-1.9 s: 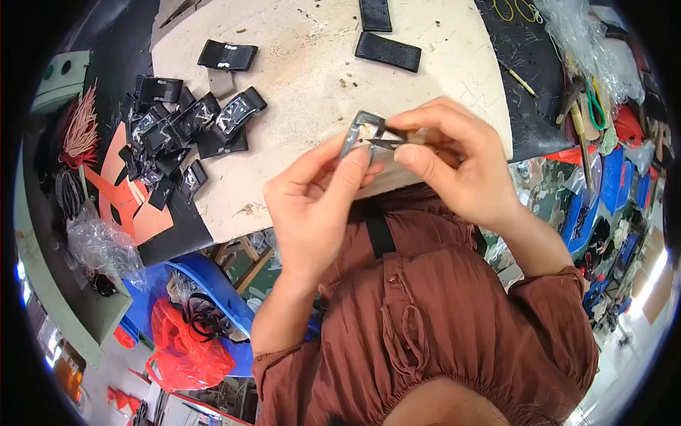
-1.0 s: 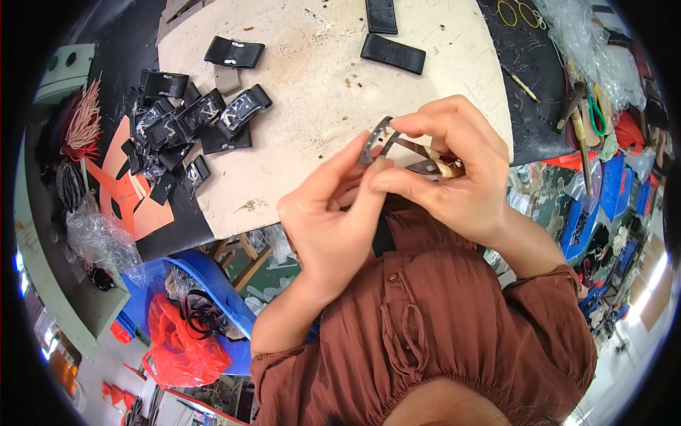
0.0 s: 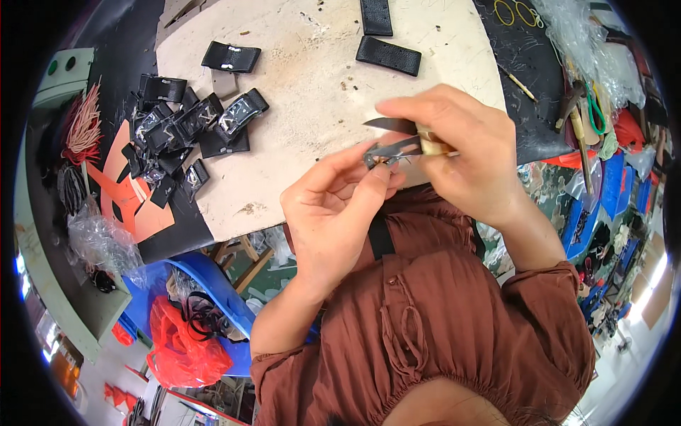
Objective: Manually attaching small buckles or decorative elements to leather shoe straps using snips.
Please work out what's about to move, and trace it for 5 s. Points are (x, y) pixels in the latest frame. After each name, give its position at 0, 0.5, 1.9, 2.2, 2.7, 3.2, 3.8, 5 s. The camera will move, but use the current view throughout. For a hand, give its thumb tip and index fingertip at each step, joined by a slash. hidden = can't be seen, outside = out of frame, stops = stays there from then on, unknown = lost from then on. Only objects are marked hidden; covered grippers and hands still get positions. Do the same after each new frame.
thread snips: (420, 138) (425, 151) (441, 166) (444, 190) (475, 103) (472, 218) (476, 224) (468, 199)
rectangular metal buckle: (383, 158) (375, 146) (376, 142) (380, 146) (447, 88) (411, 184) (416, 197) (403, 186)
black leather strap: (388, 55) (388, 55) (388, 55) (388, 55) (398, 49) (394, 125) (400, 157) (403, 161)
left hand: (383, 177)/(372, 141) (369, 170)/(357, 143) (376, 165)/(360, 147) (374, 166)/(366, 150) (374, 57)/(382, 36) (376, 127)/(374, 95) (381, 164)/(391, 135) (372, 187)/(386, 154)
right hand: (404, 137)/(391, 104) (418, 179)/(387, 142) (382, 170)/(396, 126) (398, 166)/(398, 134) (473, 101)/(454, 71) (450, 185)/(442, 171) (440, 195)/(436, 182) (431, 187)/(410, 161)

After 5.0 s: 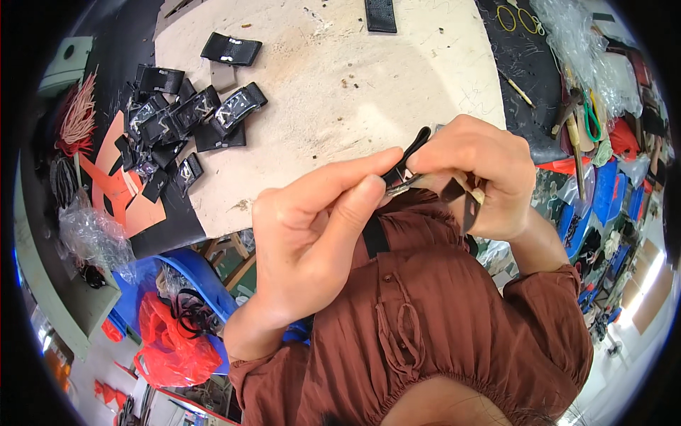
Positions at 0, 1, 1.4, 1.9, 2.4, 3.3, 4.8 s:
thread snips: (466, 200) (436, 251) (441, 222) (444, 210) (418, 225) (439, 220) (437, 135)
rectangular metal buckle: (402, 185) (392, 206) (396, 209) (389, 206) (385, 197) (398, 209) (373, 168)
black leather strap: (404, 160) (398, 182) (397, 189) (392, 199) (388, 178) (400, 203) (375, 165)
left hand: (372, 185)/(386, 151) (397, 219)/(387, 165) (392, 216)/(388, 174) (389, 218)/(393, 180) (392, 208)/(379, 162) (395, 217)/(398, 186) (359, 176)/(351, 150)
right hand: (429, 187)/(411, 160) (431, 205)/(427, 190) (425, 187)/(419, 172) (424, 195)/(417, 178) (421, 194)/(415, 174) (423, 197)/(415, 183) (404, 160)/(396, 162)

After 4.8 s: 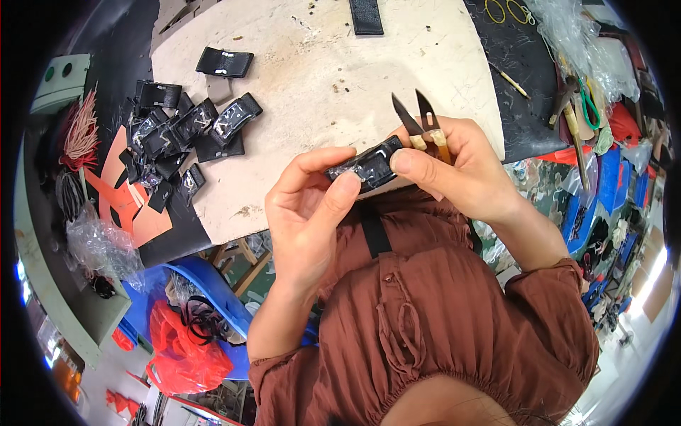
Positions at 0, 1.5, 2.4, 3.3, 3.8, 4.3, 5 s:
thread snips: (428, 133) (406, 181) (434, 160) (412, 139) (395, 156) (435, 115) (437, 122)
rectangular metal buckle: (367, 169) hidden hidden hidden hidden (378, 156) (375, 172)
black leather strap: (366, 166) (368, 190) (378, 178) (372, 166) (365, 171) (377, 156) (374, 171)
left hand: (354, 178)/(345, 153) (366, 191)/(369, 180) (365, 179)/(364, 167) (349, 173)/(347, 158) (358, 184)/(352, 148) (337, 164)/(341, 135) (340, 177)/(348, 166)
right hand: (396, 159)/(390, 162) (397, 176)/(384, 163) (388, 171)/(382, 149) (391, 159)/(377, 140) (396, 170)/(369, 142) (409, 134)/(398, 132) (400, 143)/(388, 152)

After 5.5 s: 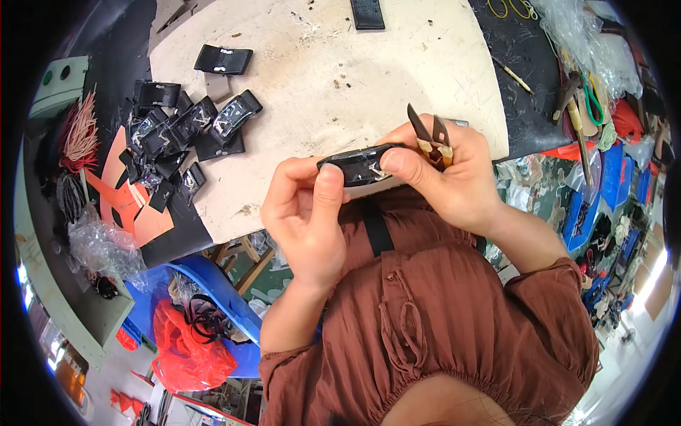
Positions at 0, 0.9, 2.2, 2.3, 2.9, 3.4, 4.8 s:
thread snips: (433, 144) (418, 160) (384, 163) (382, 163) (449, 138) (392, 168) (453, 113)
rectangular metal buckle: (361, 169) hidden hidden hidden hidden hidden (374, 142)
black leather strap: (361, 167) (358, 144) (375, 147) (376, 149) (376, 160) (359, 143) (372, 142)
left hand: (333, 173)/(328, 167) (343, 167)/(342, 147) (356, 175)/(351, 142) (357, 176)/(352, 143) (354, 179)/(349, 133) (343, 161)/(339, 139) (344, 168)/(353, 142)
right hand: (383, 155)/(381, 151) (423, 174)/(405, 124) (395, 172)/(400, 155) (395, 172)/(400, 157) (408, 143)/(403, 130) (413, 179)/(402, 158) (417, 126)/(395, 129)

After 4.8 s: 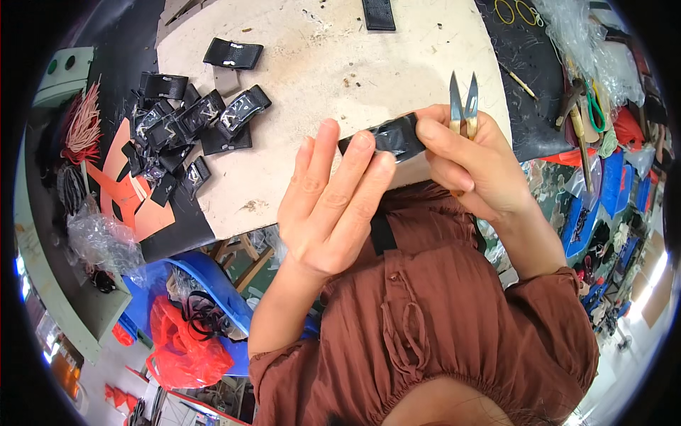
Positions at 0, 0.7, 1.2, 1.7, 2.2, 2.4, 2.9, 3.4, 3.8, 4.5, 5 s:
thread snips: (463, 115) (447, 142) (485, 147) (434, 142) (438, 140) (432, 138) (419, 136) (429, 151) (427, 157) (443, 137) (456, 129)
rectangular metal buckle: (385, 141) (374, 157) (224, 94) stops
black leather strap: (383, 141) (374, 156) (225, 94) stops
rectangular metal buckle: hidden hidden (445, 148) (399, 132) (402, 134) (401, 133) (394, 136) (391, 139) (389, 130) (367, 107) (405, 158)
left hand: (353, 166)/(364, 140) (341, 155)/(336, 143) (367, 153)/(357, 119) (395, 152)/(384, 125) (399, 154)/(388, 129) (398, 153)/(390, 128) (393, 158)/(382, 131) (386, 164)/(373, 128) (388, 161)/(374, 126) (354, 133)/(357, 112) (384, 167)/(377, 133)
right hand: (428, 126)/(405, 129) (416, 126)/(410, 125) (457, 151)/(458, 129) (445, 164)/(434, 126) (439, 162)/(430, 128) (438, 152)/(428, 127) (426, 148)/(415, 133) (430, 170)/(410, 138) (411, 167)/(410, 137) (393, 139)/(405, 108) (422, 125)/(419, 92)

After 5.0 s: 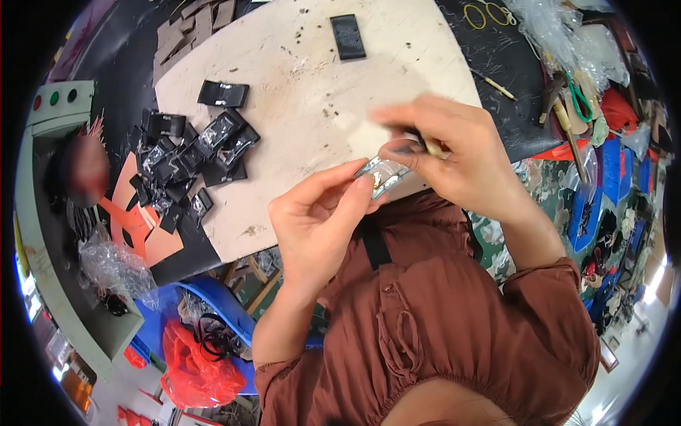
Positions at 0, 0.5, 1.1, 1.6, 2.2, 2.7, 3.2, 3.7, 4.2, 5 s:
thread snips: (426, 144) (413, 160) (407, 137) (412, 144) (446, 186) (479, 131) (488, 185) (493, 219) (460, 227) (449, 230)
rectangular metal buckle: (382, 176) (371, 154) (360, 157) (364, 157) (381, 157) (429, 113) (423, 157) (413, 201) (396, 200) (396, 201)
black leather strap: (348, 36) (348, 36) (348, 36) (348, 36) (348, 36) (348, 36) (367, 98) (400, 165) (399, 173) (404, 173)
left hand: (364, 186)/(356, 155) (366, 183)/(350, 154) (348, 178)/(339, 157) (357, 180)/(347, 160) (377, 182)/(362, 162) (382, 92)/(362, 78) (350, 97)/(353, 80) (381, 170)/(388, 143) (377, 186)/(386, 164) (383, 199)/(390, 174)
right hand: (395, 144)/(387, 114) (407, 180)/(384, 151) (405, 154)/(399, 130) (387, 167)/(387, 129) (396, 178)/(397, 149) (449, 133)/(436, 102) (453, 161)/(444, 145) (440, 204)/(431, 189) (429, 202)/(410, 187) (429, 206)/(407, 182)

